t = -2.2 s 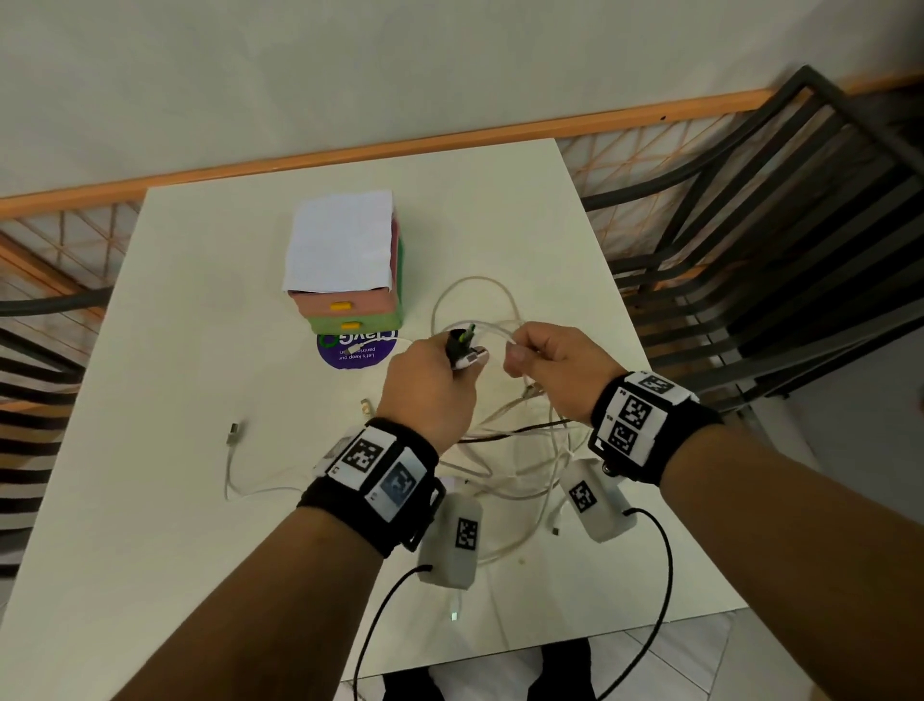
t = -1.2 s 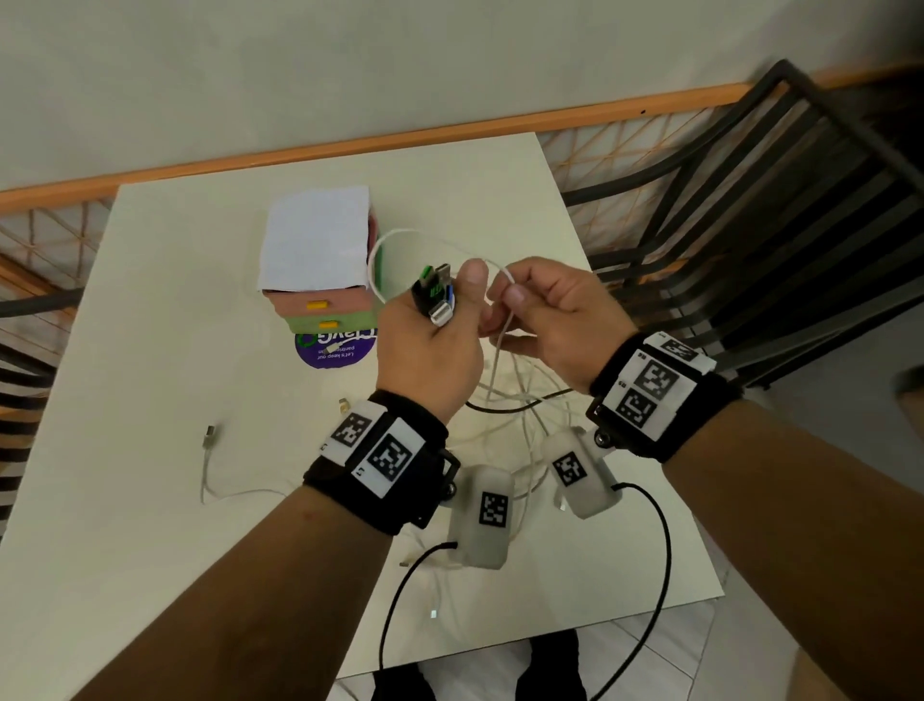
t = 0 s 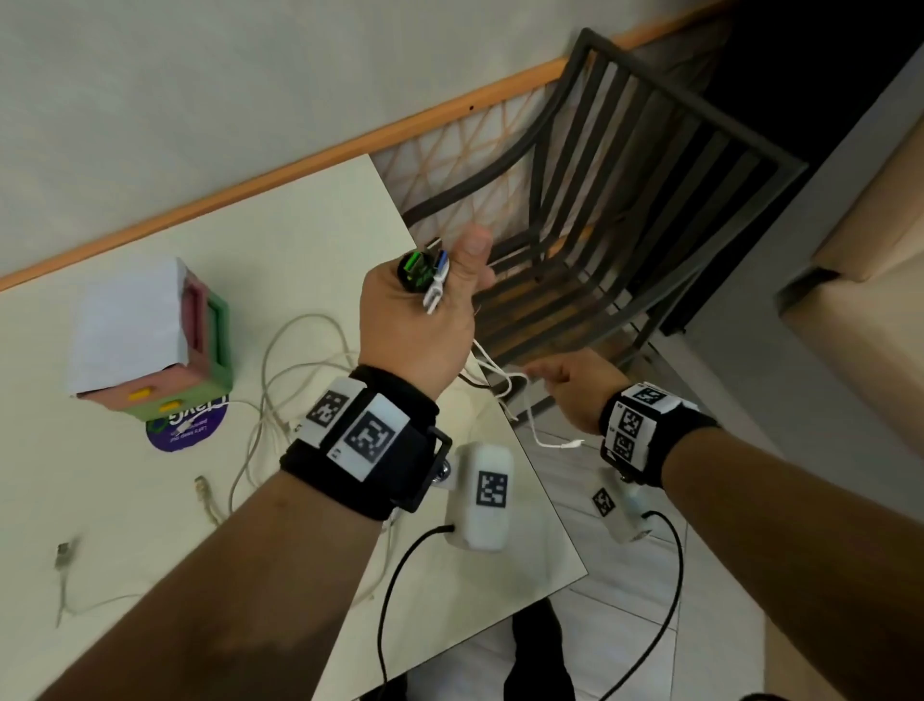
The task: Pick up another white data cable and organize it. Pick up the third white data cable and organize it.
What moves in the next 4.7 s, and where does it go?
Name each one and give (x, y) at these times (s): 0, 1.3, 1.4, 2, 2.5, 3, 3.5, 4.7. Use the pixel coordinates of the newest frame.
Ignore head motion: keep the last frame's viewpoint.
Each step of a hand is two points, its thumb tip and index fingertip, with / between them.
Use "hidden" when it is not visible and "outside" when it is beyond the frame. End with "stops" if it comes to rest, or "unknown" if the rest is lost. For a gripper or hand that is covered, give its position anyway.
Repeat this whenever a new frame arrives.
bundle of black and white data cables: (423, 273) (398, 224) (405, 255) (360, 302) (349, 322) (339, 273) (260, 293) (162, 438)
left hand: (479, 215)/(482, 292) (472, 202)/(436, 264) (472, 235)/(450, 286) (388, 279)/(348, 331) (386, 336)/(400, 338) (388, 270)/(356, 300) (307, 292)/(238, 336) (232, 430)/(186, 448)
right hand: (548, 388)/(515, 373) (475, 298)/(476, 328) (475, 333)/(482, 363) (453, 388)/(480, 410) (332, 287)/(312, 285) (387, 387)/(388, 388) (449, 376)/(467, 393) (265, 407)/(284, 423)

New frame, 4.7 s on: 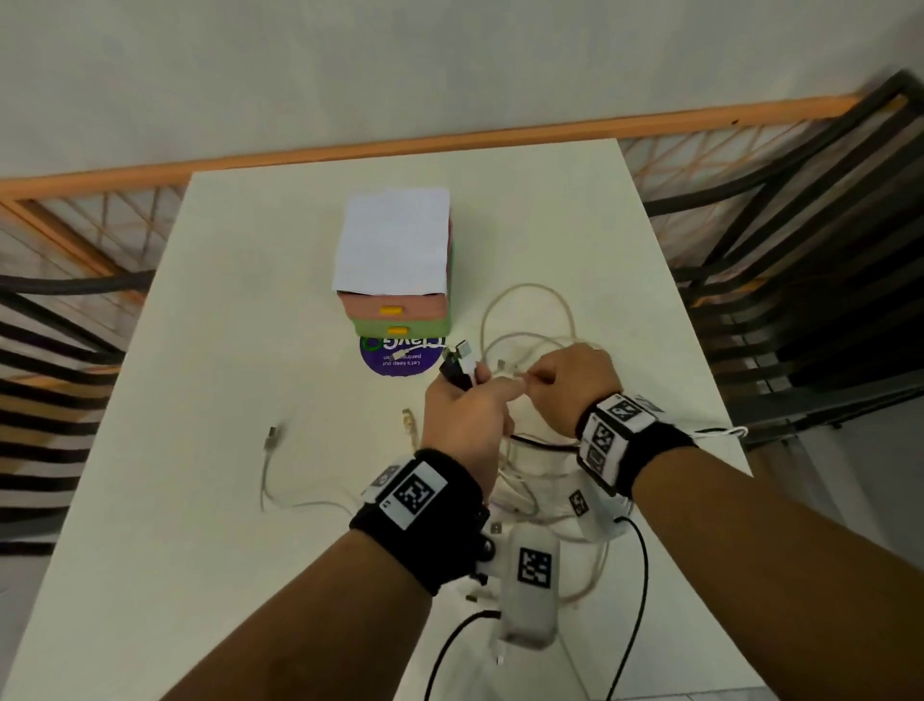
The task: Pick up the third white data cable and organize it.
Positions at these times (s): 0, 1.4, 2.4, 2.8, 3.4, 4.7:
bundle of black and white data cables: (458, 369) (464, 308) (474, 317) (494, 329) (503, 341) (549, 370)
thin white data cable: (511, 376) (543, 337) (573, 331) (567, 336) (559, 344) (587, 330)
left hand: (524, 385)/(483, 388) (528, 286)/(532, 300) (517, 290)/(526, 310) (539, 297)/(539, 321) (542, 317)/(545, 344) (597, 364)/(567, 407)
right hand: (527, 369)/(535, 391) (557, 355)/(545, 369) (567, 363)/(567, 340) (563, 331)/(593, 305) (566, 331)/(566, 361) (582, 311)/(575, 333)

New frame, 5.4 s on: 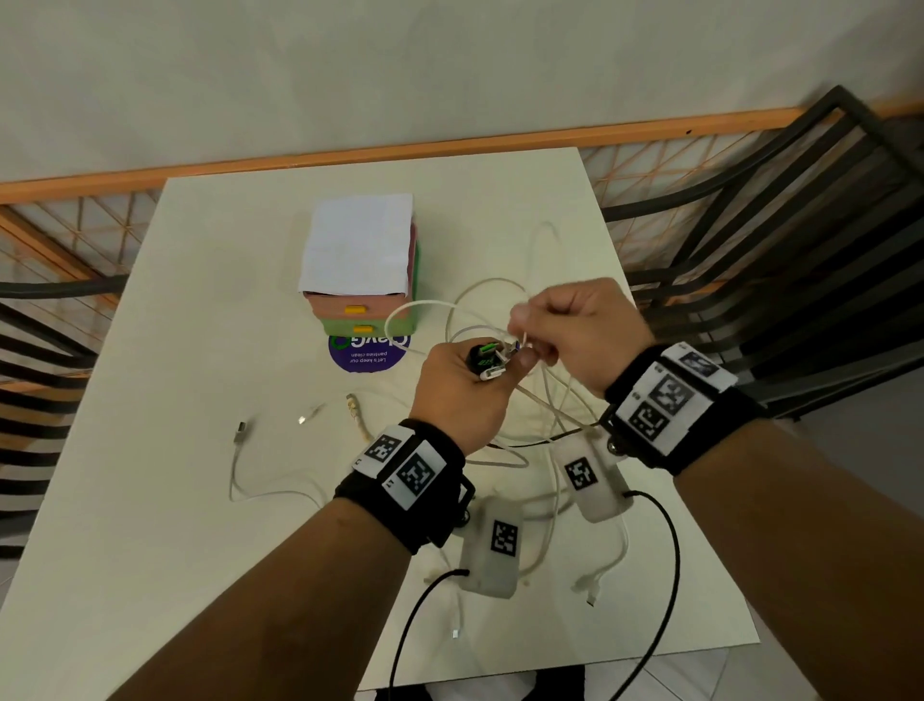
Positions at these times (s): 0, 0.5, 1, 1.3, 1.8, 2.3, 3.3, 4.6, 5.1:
bundle of black and white data cables: (488, 358) (494, 360) (488, 355) (484, 356) (484, 359) (465, 344) (762, 265) (570, 201) (577, 209)
thin white data cable: (527, 301) (562, 280) (533, 301) (529, 294) (542, 274) (564, 278) (870, 217) hidden hidden
left hand: (530, 354)/(497, 394) (532, 353)/(511, 388) (528, 348)/(510, 386) (519, 349)/(501, 385) (521, 352)/(498, 389) (510, 322)/(497, 358) (869, 253)/(788, 296) (641, 132)/(648, 235) (645, 141)/(647, 226)
right hand: (519, 297)/(517, 322) (565, 256)/(548, 277) (527, 296)/(524, 324) (513, 303)/(521, 328) (530, 269)/(533, 304) (571, 247)/(557, 284) (781, 340)/(780, 314) (667, 310)/(648, 320) (672, 305)/(690, 347)

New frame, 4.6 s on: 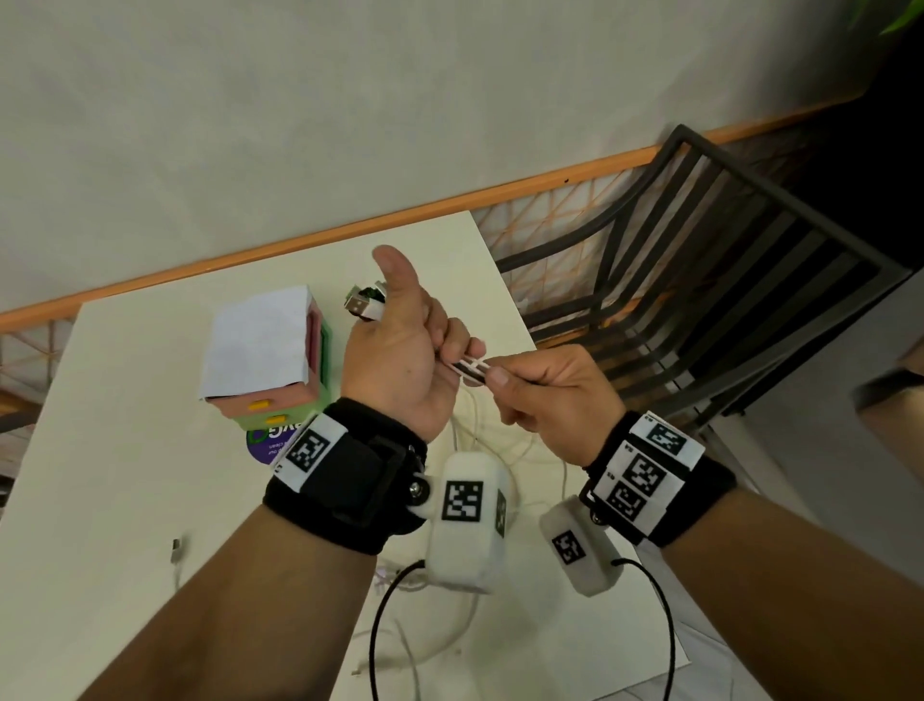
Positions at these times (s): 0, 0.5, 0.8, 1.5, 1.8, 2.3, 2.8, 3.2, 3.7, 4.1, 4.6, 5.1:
bundle of black and white data cables: (367, 304) (377, 308) (411, 319) (456, 317) (389, 291) (482, 288) (505, 271) (513, 316) (503, 295) (503, 315) (389, 374) (399, 509)
left hand: (403, 243)/(431, 323) (412, 248)/(431, 315) (389, 250)/(435, 320) (418, 248)/(478, 291) (466, 265)/(456, 312) (578, 311)/(554, 351) (617, 295)/(577, 343) (621, 342)/(579, 385) (631, 346)/(575, 388) (612, 355)/(566, 386) (462, 387)/(426, 409) (379, 429)/(395, 436)
right hand: (491, 373)/(471, 387) (487, 370)/(523, 400) (493, 382)/(520, 409) (493, 357)/(502, 383) (483, 374)/(501, 402) (538, 396)/(571, 406) (564, 375)/(592, 392) (588, 389)/(616, 411) (602, 430)/(606, 449) (566, 430)/(586, 442) (493, 452)/(484, 402) (324, 416)/(302, 407)

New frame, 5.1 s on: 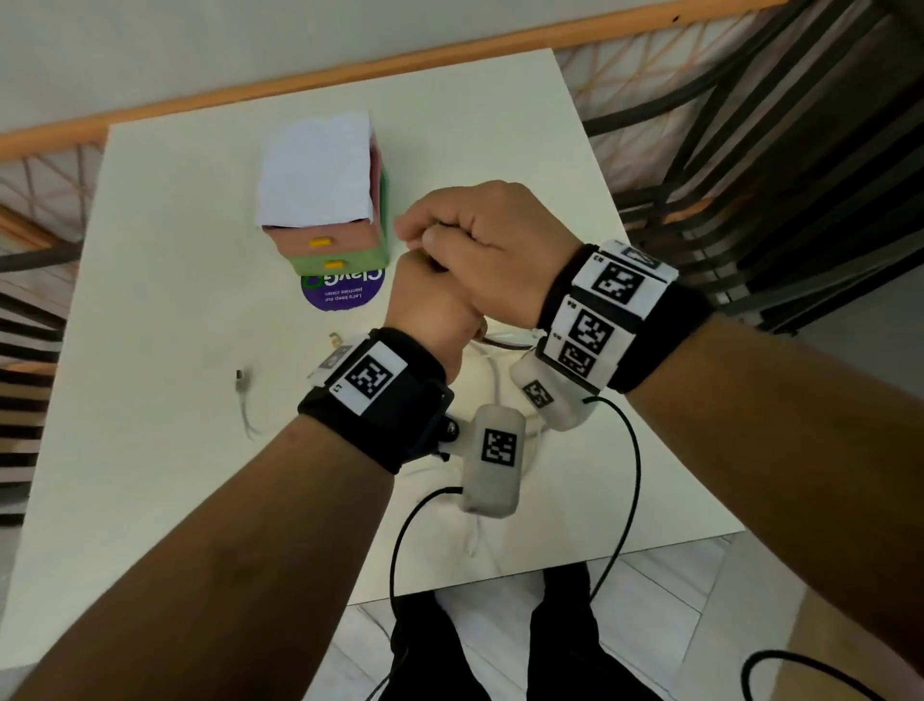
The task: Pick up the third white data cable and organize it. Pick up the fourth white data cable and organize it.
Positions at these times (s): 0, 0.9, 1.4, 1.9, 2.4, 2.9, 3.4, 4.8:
bundle of black and white data cables: (498, 341) (227, 357) (152, 392) (226, 286) (142, 223) (289, 214) (281, 164) (634, 55)
white USB data cable: (250, 426) (250, 426) (259, 349) (269, 265) (322, 264) (389, 293) (431, 190) hidden
left hand: (479, 255)/(498, 264) (282, 347)/(261, 358) (216, 378)/(183, 399) (275, 258)/(275, 278) (207, 170)/(207, 231) (332, 182)/(333, 186) (332, 113)/(367, 170) (802, 9)/(744, 95)
right hand: (429, 223)/(399, 215) (304, 379)/(308, 377) (260, 375)/(259, 379) (275, 282)/(266, 295) (334, 266)/(355, 285) (339, 199)/(318, 213) (463, 234)/(454, 260) (652, 180)/(665, 227)

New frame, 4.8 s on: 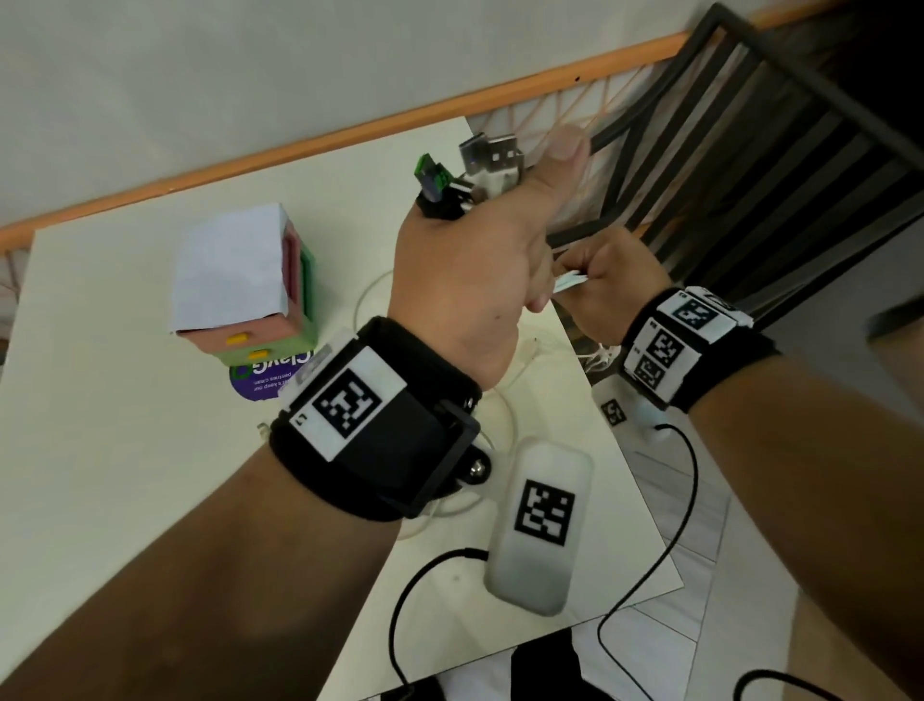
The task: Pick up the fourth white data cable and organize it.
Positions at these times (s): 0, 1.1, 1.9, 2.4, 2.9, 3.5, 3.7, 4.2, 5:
bundle of black and white data cables: (465, 181) (373, 245) (188, 400) (222, 459) (231, 422) (243, 368) (248, 360) (233, 346) (286, 333)
white data cable: hidden hidden hidden hidden (354, 446) (315, 407) (322, 402) (330, 375) (328, 309)
left hand: (575, 158)/(519, 251) (457, 245)/(405, 298) (257, 408)/(201, 443) (291, 479)/(239, 497) (306, 424)/(254, 449) (311, 395)/(270, 403) (304, 380)/(270, 386) (290, 352)/(273, 363) (317, 309)/(322, 314)
right hand: (525, 269)/(551, 305) (536, 369)/(571, 392) (331, 419)/(365, 453) (377, 491)/(383, 502) (349, 456)/(366, 458) (275, 363)/(309, 374) (312, 395)/(315, 389) (335, 374)/(367, 384) (324, 334)/(305, 352)

